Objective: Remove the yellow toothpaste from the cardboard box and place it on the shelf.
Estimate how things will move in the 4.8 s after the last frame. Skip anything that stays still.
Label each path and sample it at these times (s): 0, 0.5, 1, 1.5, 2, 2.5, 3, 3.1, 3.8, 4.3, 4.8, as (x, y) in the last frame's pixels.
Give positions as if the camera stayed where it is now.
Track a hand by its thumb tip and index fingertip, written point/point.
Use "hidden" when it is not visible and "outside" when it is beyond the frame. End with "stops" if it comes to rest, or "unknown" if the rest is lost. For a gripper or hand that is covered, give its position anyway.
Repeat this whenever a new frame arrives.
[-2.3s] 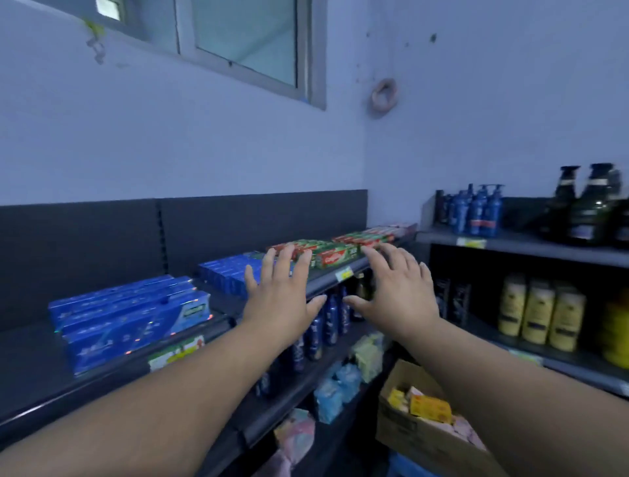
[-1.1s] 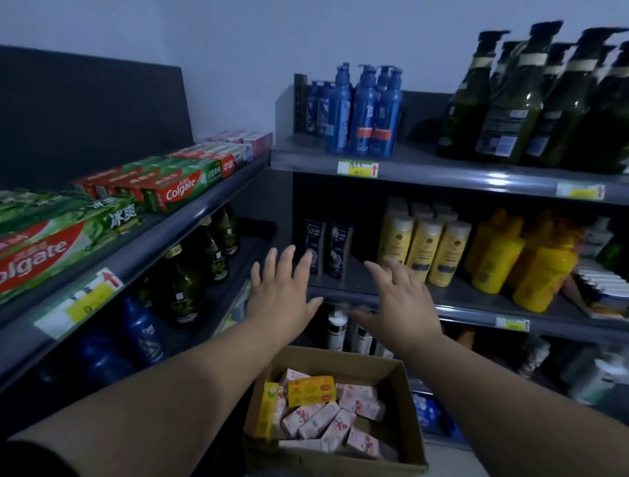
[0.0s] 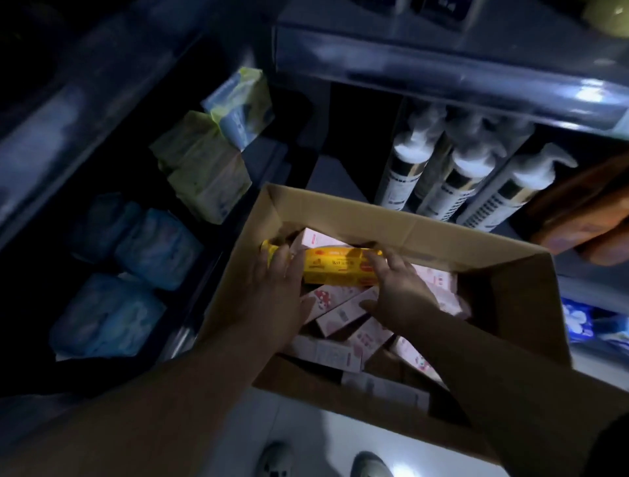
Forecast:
yellow toothpaste box with red strawberry: (339, 266) (338, 271) (334, 267) (349, 280) (271, 171) hidden hidden hidden hidden hidden hidden
yellow toothpaste box with green apple: (268, 251) (261, 278) (281, 264) (297, 282) (129, 228) hidden hidden hidden hidden hidden hidden
left hand: (319, 288)/(303, 236) (312, 291)/(297, 249) (300, 292)/(296, 255) (280, 281)/(284, 250) (3, 297)/(50, 215) unknown
right hand: (361, 302)/(365, 247) (363, 278)/(362, 247) (358, 280)/(357, 247) (372, 295)/(371, 254) (336, 222)/(327, 108) unknown

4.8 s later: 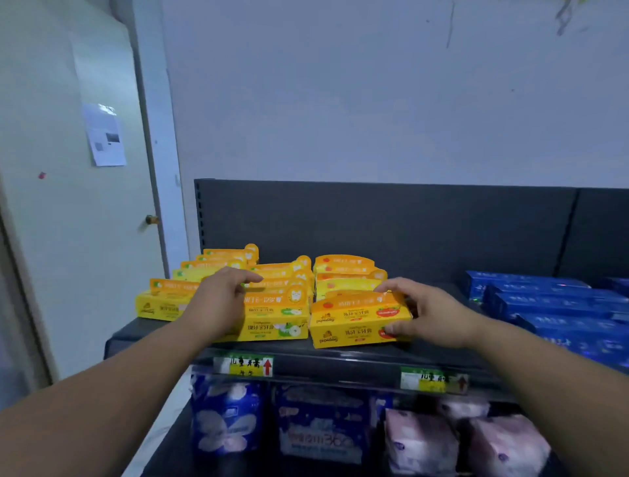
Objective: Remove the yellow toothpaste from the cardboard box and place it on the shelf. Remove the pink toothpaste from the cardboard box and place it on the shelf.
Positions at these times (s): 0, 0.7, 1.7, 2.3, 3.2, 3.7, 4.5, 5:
yellow toothpaste box with red strawberry: (360, 320) (346, 329) (379, 330) stops
left hand: (239, 289)/(260, 276) (283, 328)/(296, 307) outside unknown
right hand: (386, 332)/(376, 295) (362, 340)/(356, 295) outside unknown

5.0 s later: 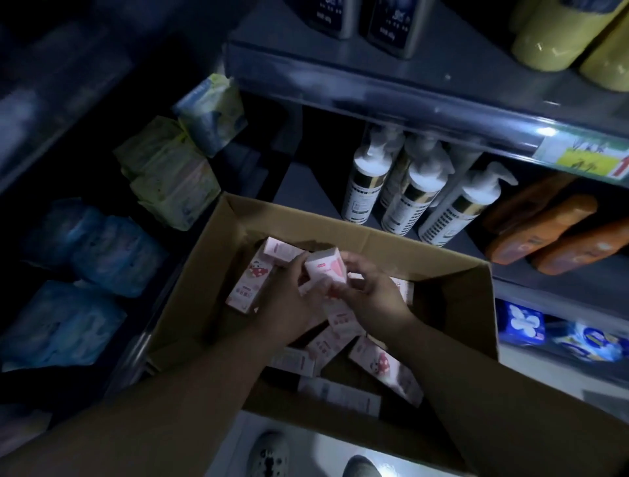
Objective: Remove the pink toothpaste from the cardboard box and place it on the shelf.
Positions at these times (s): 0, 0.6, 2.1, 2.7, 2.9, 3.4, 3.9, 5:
pink toothpaste box: (326, 273) (336, 298) hidden hidden hidden hidden hidden hidden
pink toothpaste box: (395, 288) (371, 283) hidden hidden hidden hidden hidden hidden
left hand: (335, 274)/(315, 251) (335, 271)/(326, 259) unknown
right hand: (328, 285)/(329, 259) (366, 312)/(373, 274) unknown

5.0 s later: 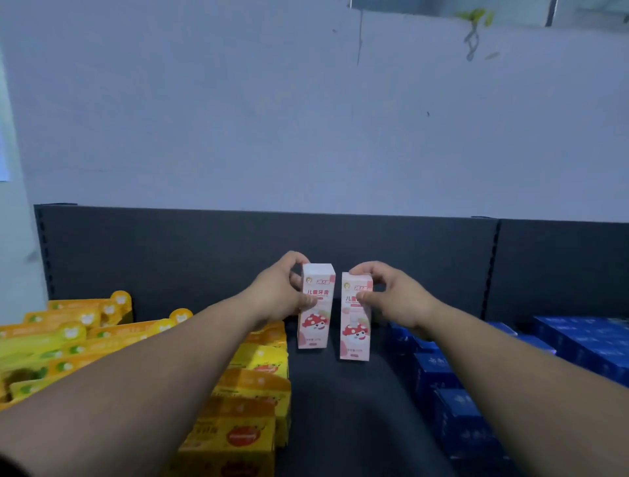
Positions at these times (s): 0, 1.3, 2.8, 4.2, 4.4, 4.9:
pink toothpaste box: (316, 306) (326, 334) stops
pink toothpaste box: (356, 316) (349, 327) stops
left hand: (313, 300)/(314, 271) (384, 290)/(360, 240) unknown
right hand: (360, 295)/(351, 280) (406, 291)/(416, 252) unknown

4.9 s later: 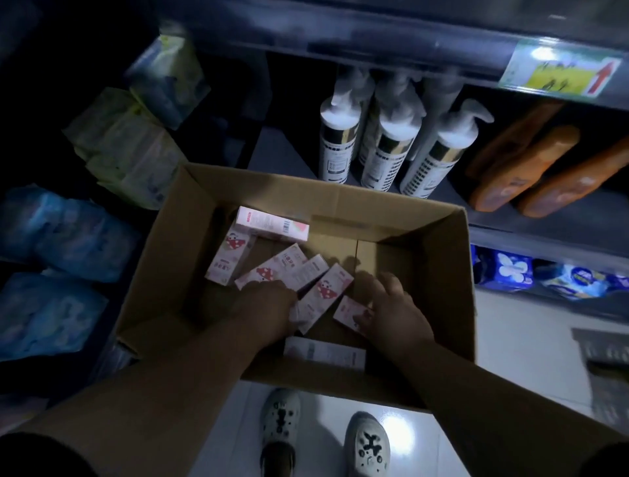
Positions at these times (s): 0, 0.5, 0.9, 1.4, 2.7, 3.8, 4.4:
pink toothpaste box: (293, 313) (302, 267) (300, 249) hidden hidden hidden hidden
pink toothpaste box: (354, 316) (355, 304) (358, 250) outside hidden hidden hidden
left hand: (307, 319)/(299, 304) (312, 270)/(307, 250) (293, 213)/(282, 190) unknown
right hand: (354, 311)/(361, 268) (354, 313)/(356, 277) (337, 246)/(364, 227) outside unknown

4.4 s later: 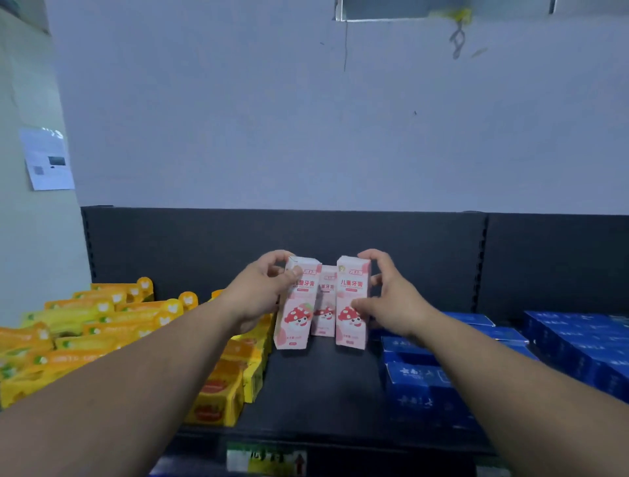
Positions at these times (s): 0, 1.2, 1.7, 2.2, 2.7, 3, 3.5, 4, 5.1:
pink toothpaste box: (297, 303) (271, 313) (291, 327) (318, 346) hidden hidden hidden hidden hidden
pink toothpaste box: (352, 302) (312, 317) (317, 331) (317, 331) hidden hidden hidden hidden hidden
left hand: (299, 266)/(300, 260) (283, 285)/(286, 275) (331, 271)/(315, 228) outside unknown
right hand: (356, 304)/(355, 258) (326, 313)/(317, 281) (355, 277)/(376, 233) outside unknown

